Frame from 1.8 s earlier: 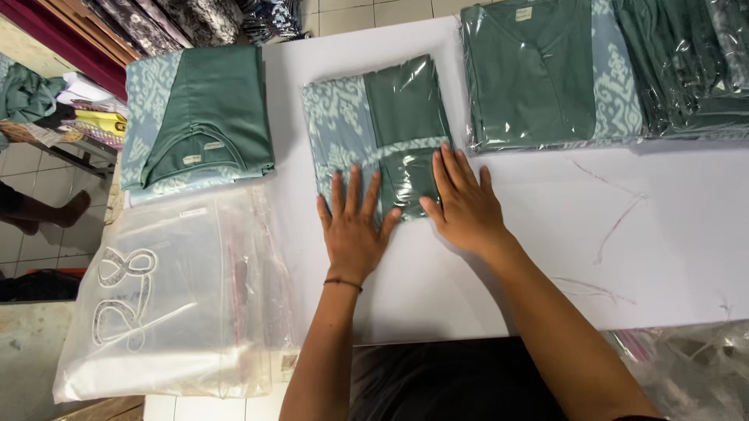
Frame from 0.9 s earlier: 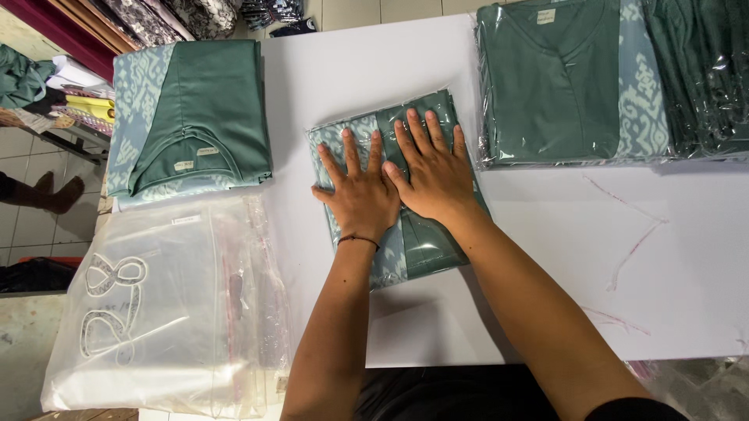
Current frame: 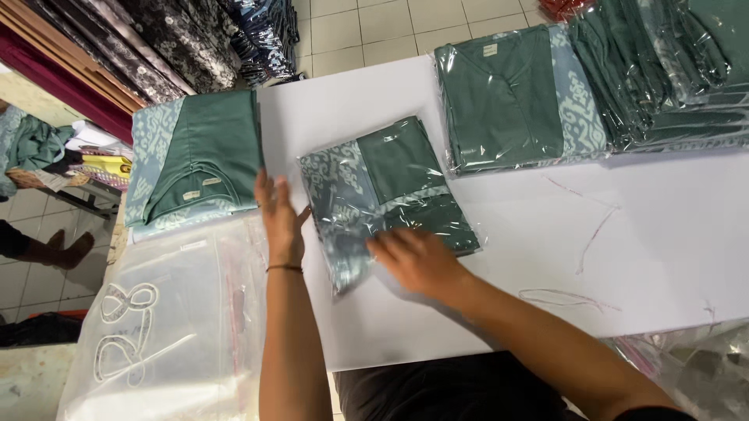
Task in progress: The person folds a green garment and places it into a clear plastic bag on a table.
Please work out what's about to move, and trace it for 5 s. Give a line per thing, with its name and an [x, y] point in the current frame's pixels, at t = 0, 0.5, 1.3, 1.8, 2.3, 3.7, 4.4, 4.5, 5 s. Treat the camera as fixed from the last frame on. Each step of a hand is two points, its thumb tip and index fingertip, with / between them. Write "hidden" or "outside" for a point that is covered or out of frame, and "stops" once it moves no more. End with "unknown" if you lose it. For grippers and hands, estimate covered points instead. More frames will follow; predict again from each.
bagged green garment: [384, 201] [408, 172] [376, 225] [431, 125] [485, 106] [518, 92] stops
left hand: [280, 179]/[261, 169] [309, 169]/[297, 166] [343, 229]/[325, 249] [427, 116]/[391, 103] [473, 95]/[446, 58] [260, 215]/[234, 166] [235, 195]/[235, 172] [241, 207]/[236, 174] [192, 176]/[175, 151]
right hand: [380, 252]/[370, 242] [484, 192]/[475, 190] [424, 190]/[452, 193] [515, 104]/[543, 94] [558, 77]/[581, 44] [268, 183]/[242, 162] [267, 186]/[266, 177] [269, 189]/[265, 177] [266, 171]/[266, 166]

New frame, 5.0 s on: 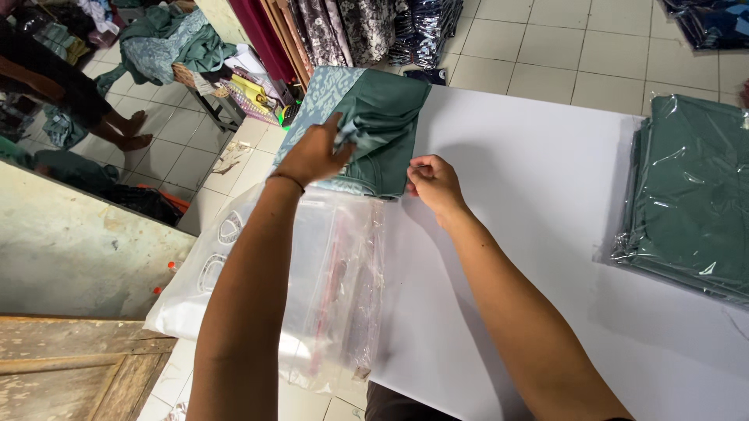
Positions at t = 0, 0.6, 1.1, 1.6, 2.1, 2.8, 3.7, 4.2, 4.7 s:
green garment with patterned panel: [355, 123] [367, 127] [497, 214] [495, 245] [492, 257] [502, 260] [512, 269] [506, 260] [534, 249]
left hand: [351, 151]/[345, 121] [377, 164]/[385, 150] [412, 204]/[422, 183] [433, 211]/[433, 184] [458, 243]/[405, 214] [483, 230]/[469, 192] [483, 269]/[432, 265] [469, 250]/[452, 241] [596, 410]/[567, 304]
right hand: [411, 170]/[412, 164] [446, 158]/[399, 169] [607, 199]/[572, 170] [543, 259]/[582, 238] [552, 263]/[588, 231] [490, 222]/[506, 188] [581, 263]/[576, 239] [530, 252]/[533, 246] [511, 279]/[518, 250]

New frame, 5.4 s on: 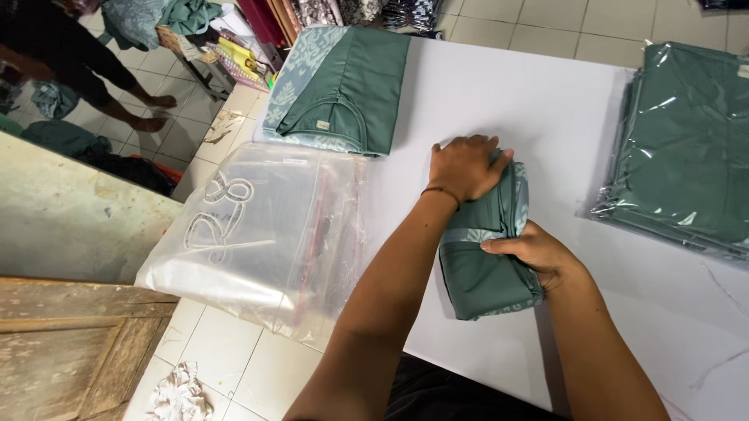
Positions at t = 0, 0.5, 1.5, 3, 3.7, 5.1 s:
green garment with patterned panel: [486, 234] [449, 220] [417, 213] [414, 264] [472, 261] [598, 274]
clear plastic bag: hidden hidden hidden [306, 247] [372, 223] [477, 156]
left hand: [506, 154]/[496, 143] [384, 254]/[358, 239] [346, 262]/[341, 260] [319, 235]/[325, 238] [449, 123]/[436, 125] [517, 229]/[529, 199]
right hand: [483, 259]/[476, 228] [450, 249]/[440, 214] [418, 238]/[408, 203] [425, 273]/[422, 257] [475, 273]/[461, 239] [610, 313]/[613, 261]

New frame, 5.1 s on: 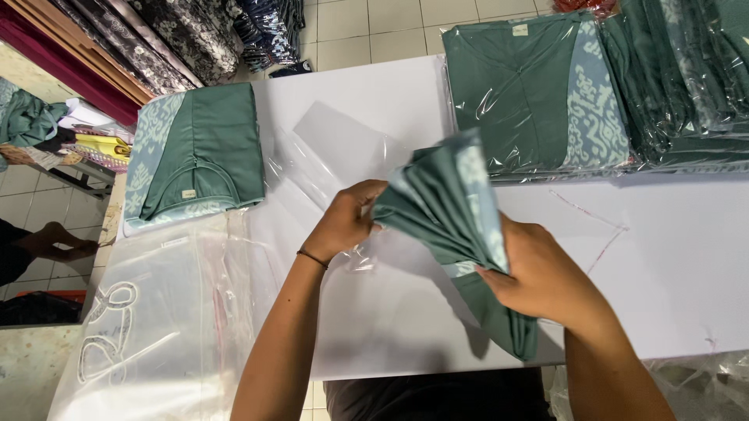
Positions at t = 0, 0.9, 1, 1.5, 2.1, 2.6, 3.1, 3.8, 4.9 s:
green garment with patterned panel: [462, 240] [452, 251] [457, 241] [409, 188] [407, 194] [403, 193] [416, 196] [412, 156] [404, 154]
clear plastic bag: [334, 175] [349, 161] [353, 152] [390, 130] [383, 117] [387, 143] [397, 138] [412, 123] [404, 141]
left hand: [391, 226]/[396, 194] [347, 222]/[385, 173] [342, 232]/[381, 173] [422, 235]/[461, 218] [325, 138]/[352, 116] [368, 189]/[378, 181] [412, 161]/[425, 144] [465, 273]/[477, 260] [355, 223]/[323, 195]
right hand: [483, 269]/[470, 224] [469, 262]/[433, 227] [464, 246]/[441, 215] [414, 236]/[425, 208] [426, 236]/[438, 192] [416, 229]/[427, 176] [424, 242]/[424, 191] [431, 198]/[435, 146] [423, 215]/[432, 147]

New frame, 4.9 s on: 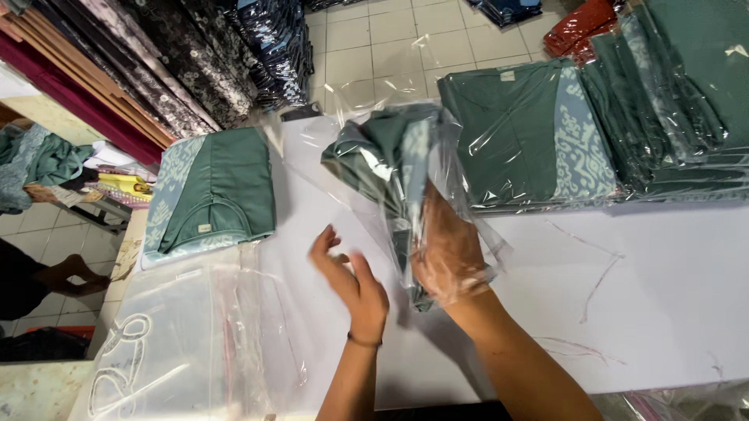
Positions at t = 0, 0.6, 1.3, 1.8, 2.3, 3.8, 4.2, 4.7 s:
green garment with patterned panel: [400, 187] [395, 187] [371, 178] [374, 192] [373, 197] [376, 208] [379, 214] [377, 215]
clear plastic bag: [400, 175] [406, 193] [384, 201] [396, 213] [392, 214] stops
left hand: [356, 252]/[326, 227] [486, 288]/[502, 278] [374, 241]/[381, 224] [500, 318]/[501, 268] [462, 254]/[458, 248] [451, 237]/[468, 230] [464, 242]/[478, 238] [459, 249]/[467, 249]
right hand: [420, 243]/[426, 181] [439, 226]/[408, 191] [389, 222]/[404, 177] [396, 236]/[388, 185] [401, 220]/[395, 191] [379, 195]/[379, 162] [379, 209]/[384, 155] [379, 204]/[393, 159]

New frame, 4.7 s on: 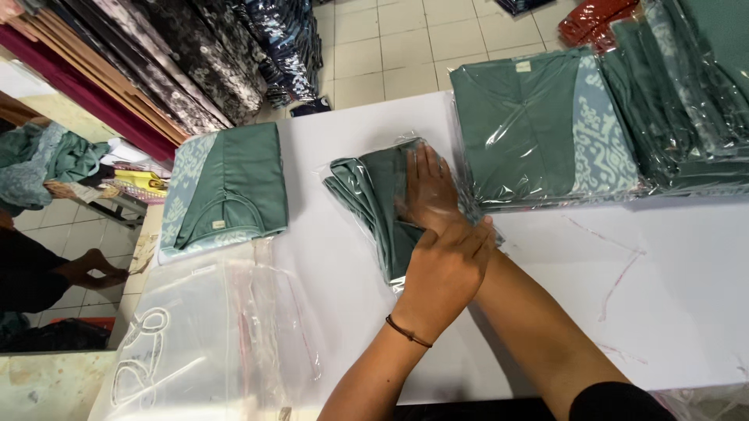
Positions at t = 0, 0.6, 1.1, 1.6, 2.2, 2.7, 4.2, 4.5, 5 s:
green garment with patterned panel: [392, 208] [407, 201] [407, 203] [409, 206] [418, 220] [412, 221] [384, 255] [397, 261] [390, 218]
clear plastic bag: [407, 210] [408, 208] [406, 210] [409, 214] [424, 231] [419, 234] [396, 266] [404, 269] [396, 229]
left hand: [478, 243]/[487, 243] [479, 243]/[482, 248] [463, 246]/[468, 239] [459, 257]/[468, 251] [325, 203]/[325, 214] [324, 204]/[324, 212] [405, 181]/[406, 166] [411, 190]/[410, 160] [332, 244]/[334, 254]
right hand: [394, 197]/[409, 151] [357, 181]/[353, 165] [336, 224]/[328, 202] [332, 219]/[317, 193] [348, 247]/[333, 225] [415, 306]/[387, 277] [413, 271]/[425, 213] [420, 292]/[418, 239] [387, 285]/[365, 252]

